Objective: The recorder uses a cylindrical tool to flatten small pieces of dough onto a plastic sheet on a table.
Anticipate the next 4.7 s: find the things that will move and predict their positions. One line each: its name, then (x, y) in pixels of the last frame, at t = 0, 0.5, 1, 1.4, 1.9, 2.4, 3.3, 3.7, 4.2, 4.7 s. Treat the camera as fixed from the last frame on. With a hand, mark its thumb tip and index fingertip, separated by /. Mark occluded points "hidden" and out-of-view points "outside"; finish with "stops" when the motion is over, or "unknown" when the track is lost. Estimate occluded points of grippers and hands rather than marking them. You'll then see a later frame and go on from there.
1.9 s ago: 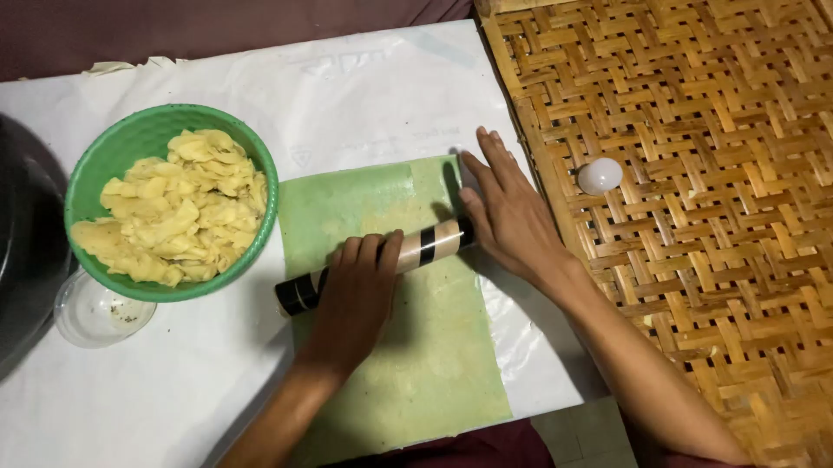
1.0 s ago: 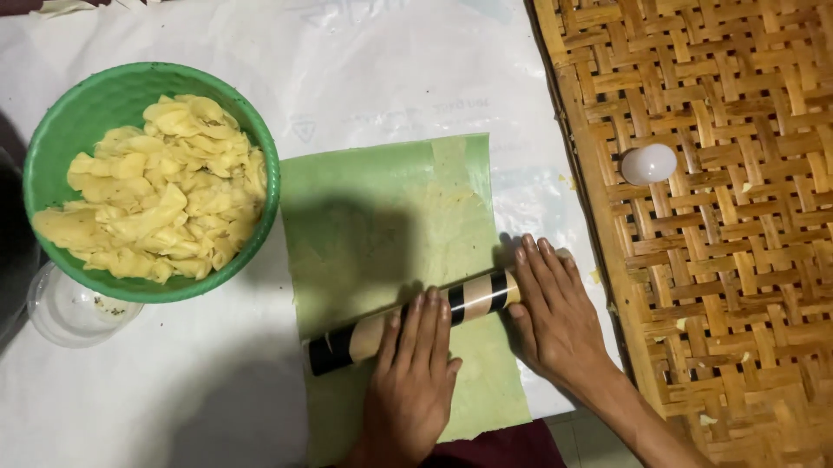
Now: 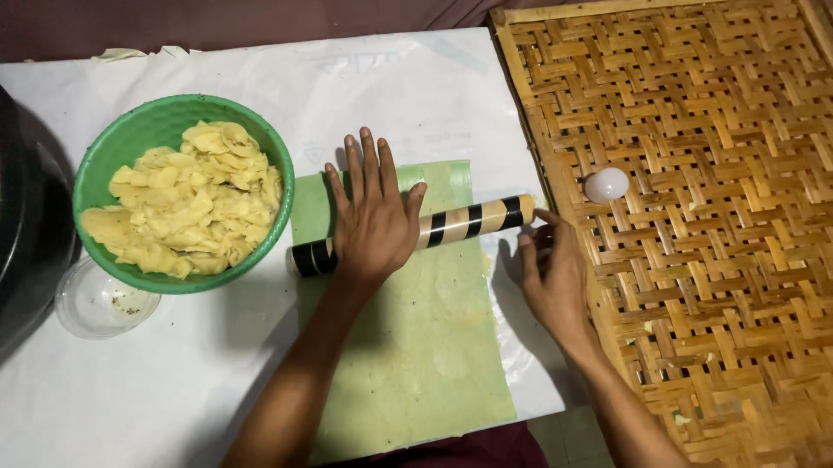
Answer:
black-striped rolling pin: (413, 234) (418, 240) (405, 154) (391, 141) (394, 132) (412, 252) (412, 278) (422, 301) (403, 275) (336, 283)
left hand: (423, 185)/(384, 142) (441, 262)/(420, 230) (410, 182)/(396, 147) (400, 166)/(383, 132) (401, 158)/(382, 124) (445, 258)/(435, 222) (459, 296)/(443, 239) (481, 362)/(464, 300) (385, 289)/(402, 257) (336, 301)/(331, 307)
right hand: (522, 244)/(534, 220) (494, 262)/(490, 251) (494, 262)/(484, 250) (495, 259)/(489, 249) (478, 258)/(481, 246) (494, 300)/(483, 255) (476, 237)/(495, 181) (498, 309)/(512, 253) (513, 367)/(528, 374) (211, 213)/(198, 183)

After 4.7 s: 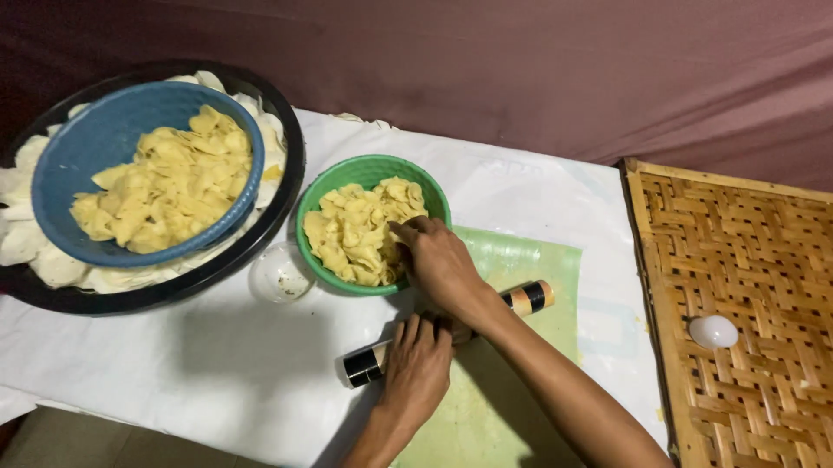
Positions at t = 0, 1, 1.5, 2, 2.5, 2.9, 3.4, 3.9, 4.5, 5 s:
black-striped rolling pin: (450, 331) (441, 333) (442, 336) (446, 334) (446, 334) (448, 339) (420, 315) (423, 353) (435, 350) (446, 354)
small yellow dough piece: hidden hidden hidden (415, 226) (432, 231) (579, 236) (535, 233) (560, 238) (530, 322) (527, 330)
left hand: (447, 347)/(440, 351) (451, 350)/(444, 327) (452, 355)/(451, 318) (415, 257)/(399, 204) (418, 237)/(420, 238) (476, 340)/(458, 297) (439, 321)/(415, 315) (440, 345)/(424, 355) (454, 345)/(439, 352) (466, 353)/(446, 357)
right hand: (397, 242)/(392, 220) (387, 257)/(395, 259) (418, 223)/(412, 248) (412, 237)/(410, 221) (426, 233)/(422, 230) (579, 237)/(571, 228) (532, 236)/(535, 236) (553, 244)/(558, 244) (526, 329)/(532, 322) (522, 338)/(517, 320)

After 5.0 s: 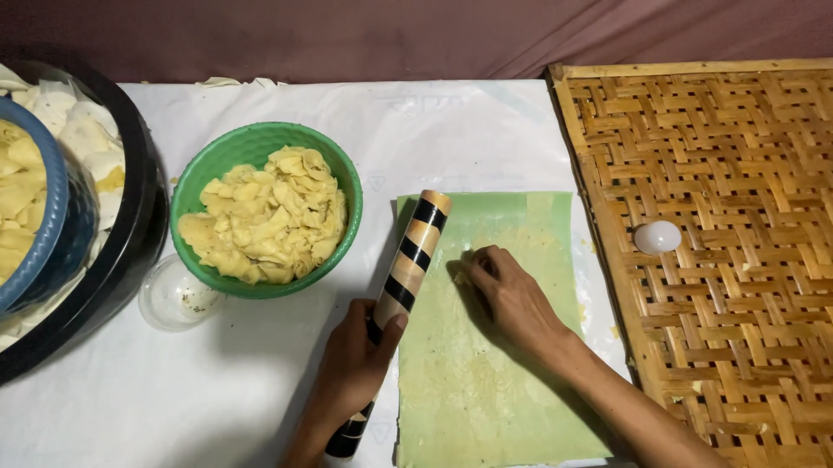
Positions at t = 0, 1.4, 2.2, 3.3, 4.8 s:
black-striped rolling pin: (389, 319) (439, 276) (443, 289) (443, 283) (442, 240)
small yellow dough piece: (462, 276) hidden (472, 249) (472, 249) hidden
left hand: (402, 317)/(385, 324) (450, 288)/(455, 257) (475, 296)/(458, 242) (464, 295)/(458, 244) (472, 214)/(436, 170)
right hand: (460, 285)/(452, 266) (492, 277)/(491, 242) (501, 289)/(510, 240) (494, 280)/(508, 233) (484, 195)/(497, 167)

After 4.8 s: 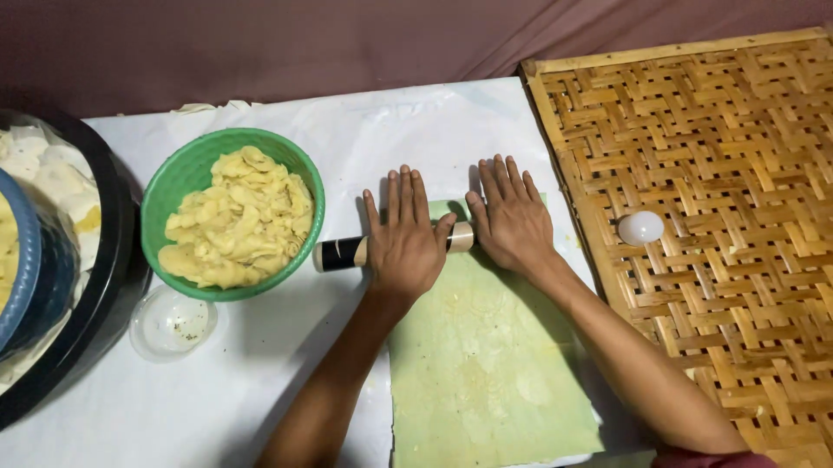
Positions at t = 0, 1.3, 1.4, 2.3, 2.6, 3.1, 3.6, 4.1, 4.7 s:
black-striped rolling pin: (431, 242) (442, 217) stops
left hand: (456, 215)/(418, 174) (439, 180)/(413, 146) (439, 182)/(415, 147) (440, 179)/(413, 145) (440, 179)/(409, 144) stops
right hand: (466, 196)/(480, 166) (299, 188)/(311, 185) (298, 184)/(312, 182) (294, 221)/(301, 199) (266, 210)/(285, 206) (301, 231)/(277, 199) (265, 216)/(286, 213) (275, 231)/(291, 213) (307, 228)/(315, 221)

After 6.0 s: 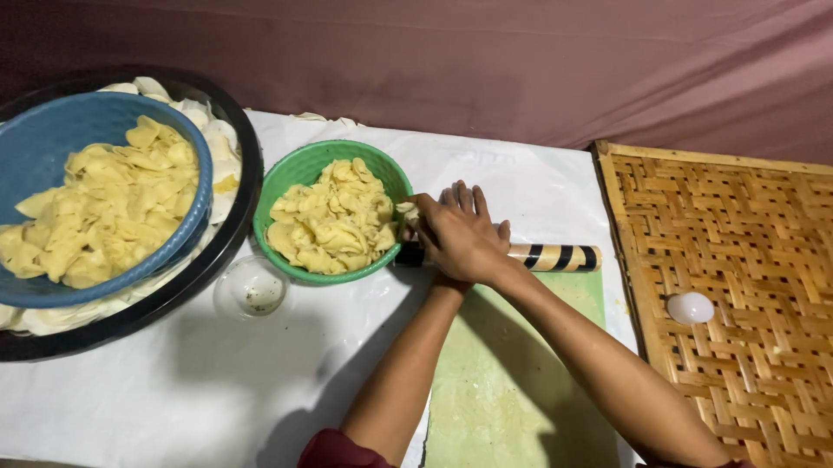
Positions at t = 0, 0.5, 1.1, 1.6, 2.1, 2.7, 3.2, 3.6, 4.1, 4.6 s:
black-striped rolling pin: (496, 256) (496, 259) (508, 266) (505, 265) (503, 265) (507, 285) (522, 335) (522, 317) (522, 317) (529, 357)
small yellow dough piece: (406, 211) (558, 246) (530, 298) (529, 299) (533, 298) hidden hidden hidden hidden hidden
left hand: (503, 227)/(474, 187) (509, 231)/(474, 194) (514, 241)/(501, 208) (516, 244)/(498, 207) (517, 247)/(503, 220) (502, 257)/(492, 219) (531, 358)/(520, 307) (540, 317)/(517, 271) (540, 321)/(527, 273) (526, 398)/(522, 346)
right hand: (426, 215)/(427, 220) (567, 255)/(546, 249) (528, 302)/(533, 301) (528, 331)/(525, 314) (541, 321)/(534, 298) (557, 224)/(554, 204) (573, 315)/(577, 295) (568, 275)/(573, 252) (573, 287)/(575, 271) (597, 363)/(595, 348)

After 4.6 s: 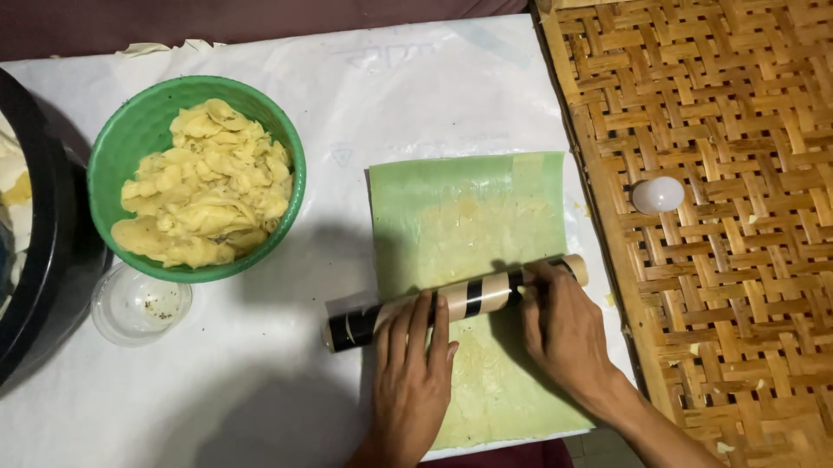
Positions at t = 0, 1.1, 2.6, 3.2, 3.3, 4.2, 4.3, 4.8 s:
black-striped rolling pin: (457, 302) (454, 246) (438, 215) (443, 213) (440, 197) (436, 195) (435, 196) (448, 222)
left hand: (458, 344)/(442, 299) (463, 229)/(433, 175) (449, 164)/(406, 106) (458, 169)/(409, 117) (450, 141)/(403, 94) (446, 140)/(394, 101) (444, 140)/(394, 101) (469, 203)/(433, 164)
right hand: (532, 292)/(531, 274) (491, 158)/(475, 138) (486, 145)/(487, 107) (497, 138)/(495, 117) (494, 100)/(487, 88) (471, 259)/(468, 245) (474, 268)/(471, 247) (501, 258)/(491, 233)

